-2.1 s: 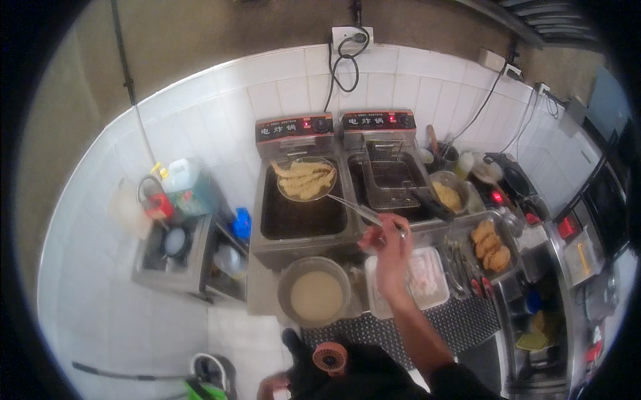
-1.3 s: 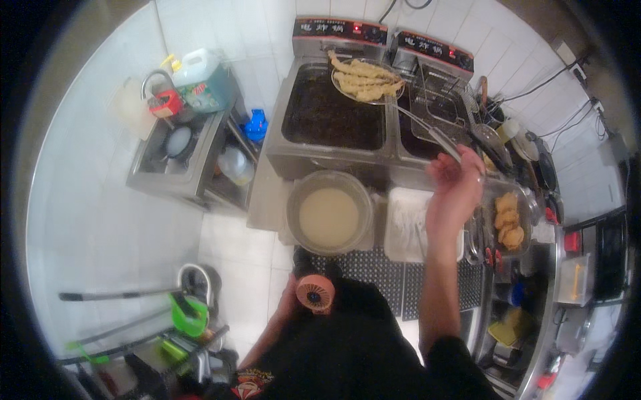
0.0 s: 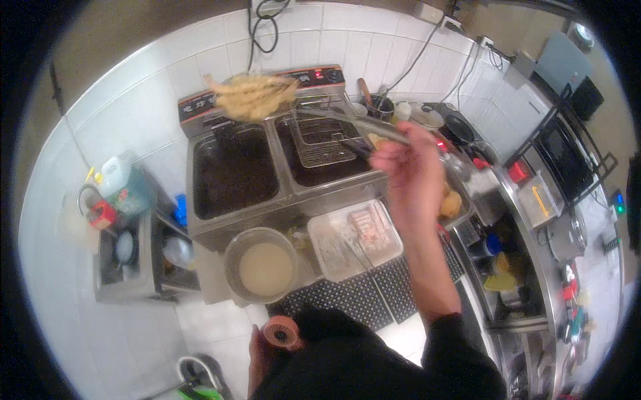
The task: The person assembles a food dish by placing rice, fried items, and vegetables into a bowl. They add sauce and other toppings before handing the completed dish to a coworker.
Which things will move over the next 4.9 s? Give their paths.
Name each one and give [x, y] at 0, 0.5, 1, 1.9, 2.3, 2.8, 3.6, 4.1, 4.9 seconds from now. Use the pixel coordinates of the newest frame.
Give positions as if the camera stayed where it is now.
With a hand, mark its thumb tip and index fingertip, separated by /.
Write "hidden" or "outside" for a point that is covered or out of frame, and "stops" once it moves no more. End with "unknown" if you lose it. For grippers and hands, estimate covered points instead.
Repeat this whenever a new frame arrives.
wire skimmer with long metal handle: [295, 110] [461, 166] [424, 203] stops
left hand: [251, 324]/[279, 319] [257, 314]/[281, 315] [252, 322]/[277, 323] [266, 313]/[287, 317] [272, 308]/[293, 312] [318, 322]/[326, 319] [475, 321]/[465, 333] [515, 317]/[504, 328] [534, 298]/[527, 305]
right hand: [420, 132]/[401, 125] [513, 222]/[506, 213] [466, 230]/[462, 230] [377, 332]/[374, 334] [362, 350]/[358, 351] [358, 350]/[355, 350] [466, 356]/[460, 354] [506, 328]/[505, 326] [524, 311]/[522, 312]

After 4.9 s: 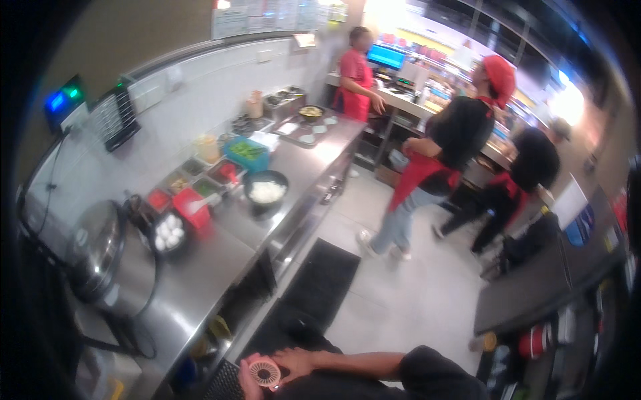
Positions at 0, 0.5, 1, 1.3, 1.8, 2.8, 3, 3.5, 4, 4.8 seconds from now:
black bowl of white rice: [266, 191] [266, 191] [262, 195] [217, 254] outside hidden hidden hidden hidden hidden
left hand: [246, 360]/[256, 354] [228, 347]/[250, 337] [236, 393]/[250, 373] outside/[248, 398] outside unknown
right hand: [281, 386]/[272, 361] [285, 216]/[288, 222] [281, 207]/[276, 205] [250, 251]/[240, 247] outside unknown

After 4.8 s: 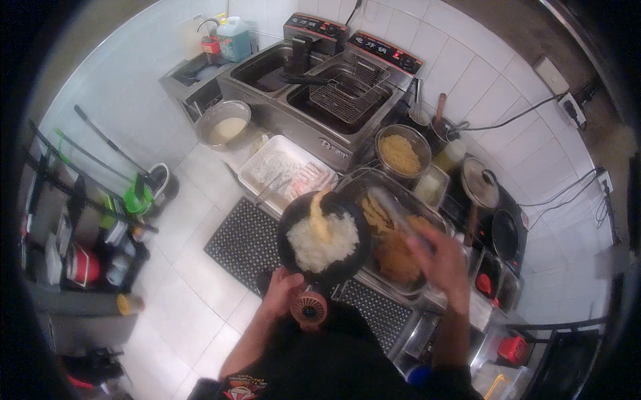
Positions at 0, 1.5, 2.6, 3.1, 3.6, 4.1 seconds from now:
black bowl of white rice: [322, 238] [316, 254] [329, 260] [328, 263] [317, 244] [307, 243]
metal tongs: [399, 220] [410, 201] [344, 255] [349, 220] [346, 251] [387, 217]
tempura shrimp: [319, 217] [299, 233] [313, 241] [302, 246] [288, 239] [276, 240]
tempura shrimp: [381, 209] [318, 231] [318, 234] [314, 243] [297, 234] [284, 234]
tempura shrimp: hidden [378, 210] [331, 244] [334, 245] [310, 226] [301, 225]
left hand: [299, 276]/[303, 265] [280, 280]/[286, 271] [286, 273]/[286, 264] [288, 279]/[287, 270] [295, 280]/[294, 265] [288, 280]/[291, 267]
right hand: [411, 243]/[415, 230] [430, 222]/[428, 203] [407, 256]/[381, 243] [403, 233]/[388, 212] [369, 264]/[370, 249] [401, 233]/[404, 221]

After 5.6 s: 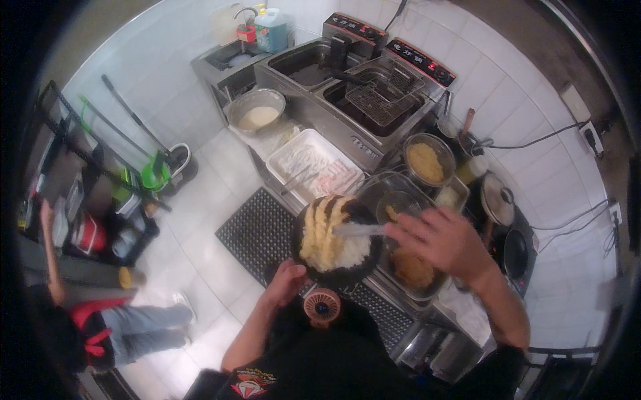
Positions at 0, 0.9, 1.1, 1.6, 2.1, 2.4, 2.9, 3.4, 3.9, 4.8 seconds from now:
black bowl of white rice: [337, 241] [333, 241] [338, 251] [332, 238] [334, 233] [330, 233] [331, 233] [315, 230] [301, 229] [333, 232]
metal tongs: [363, 230] [385, 228] [347, 255] [376, 243] [366, 259] [361, 263] [361, 269] [404, 226] [435, 254] hidden
tempura shrimp: [309, 230] [306, 229] [317, 238] [303, 232] [305, 228] [300, 227] [302, 227] [286, 224] [271, 221] [305, 214]
tempura shrimp: [320, 224] [319, 224] [331, 229] [313, 222] [314, 218] [309, 216] [311, 216] [296, 215] [281, 211] [318, 207]
tempura shrimp: [335, 218] [334, 218] [348, 229] [325, 212] [324, 210] [318, 208] [323, 209] [306, 207] [292, 206] [330, 206]
tempura shrimp: [330, 242] [324, 245] [327, 253] [317, 248] [316, 245] [312, 244] [314, 243] [300, 241] [284, 241] [310, 238]
tempura shrimp: [394, 214] [355, 224] [343, 248] [329, 239] [331, 237] [326, 234] [330, 238] [314, 236] [300, 236] [329, 238]
left hand: [302, 267]/[306, 259] [294, 260]/[299, 252] [301, 265]/[307, 257] [307, 272]/[311, 258] [310, 269]/[313, 254] [308, 269]/[312, 256] [306, 268]/[313, 255] [291, 267]/[298, 251] [278, 267]/[283, 254] [294, 261]/[304, 241]
right hand: [414, 238]/[396, 221] [440, 244]/[429, 225] [399, 257]/[373, 246] [402, 271]/[403, 247] [391, 280]/[394, 262] [390, 286]/[393, 265] [385, 289]/[386, 269] [409, 241]/[418, 235] [424, 275]/[440, 268] [389, 279]/[396, 278]

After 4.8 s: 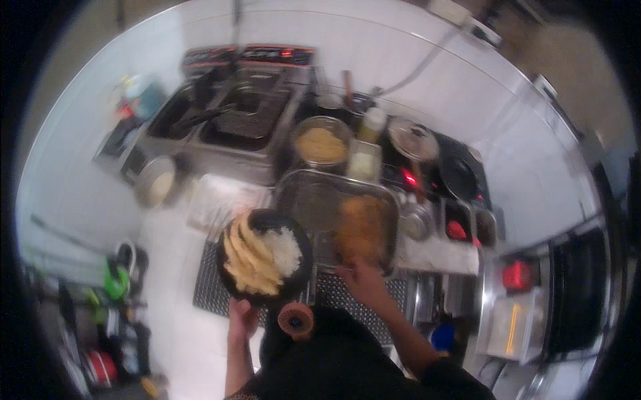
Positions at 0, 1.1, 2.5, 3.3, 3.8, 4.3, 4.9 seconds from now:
black bowl of white rice: [264, 257] [413, 285] outside outside outside outside outside
tempura shrimp: [232, 255] hidden outside outside outside outside hidden
tempura shrimp: [239, 243] hidden outside outside outside outside hidden
tempura shrimp: [249, 236] hidden outside outside outside outside hidden
tempura shrimp: [250, 272] hidden outside outside outside outside hidden
tempura shrimp: [262, 265] hidden outside outside outside outside hidden
left hand: [245, 300]/[248, 278] [376, 295]/[392, 285] outside outside outside outside outside
right hand: [340, 270]/[349, 264] [436, 336]/[434, 336] outside outside outside outside unknown

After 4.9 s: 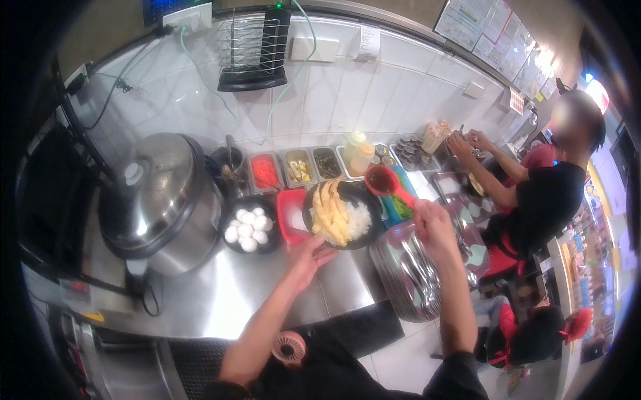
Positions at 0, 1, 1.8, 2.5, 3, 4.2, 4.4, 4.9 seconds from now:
black bowl of white rice: [343, 213] [342, 228] [345, 244] [345, 238] [344, 238] [172, 360] [152, 385] hidden
red plastic ladle: [389, 186] [363, 221] [359, 213] [352, 225] [364, 223] hidden hidden hidden
left hand: [319, 236]/[326, 232] [316, 250]/[326, 246] [316, 266]/[328, 261] [316, 258]/[329, 253] [313, 261]/[328, 255] [176, 399]/[178, 377] outside/[163, 399] unknown
right hand: [420, 200]/[415, 208] [406, 226]/[400, 234] [406, 222]/[401, 223] [404, 236]/[398, 233] [406, 240]/[404, 237] [286, 299]/[303, 302] [220, 347]/[237, 347] outside

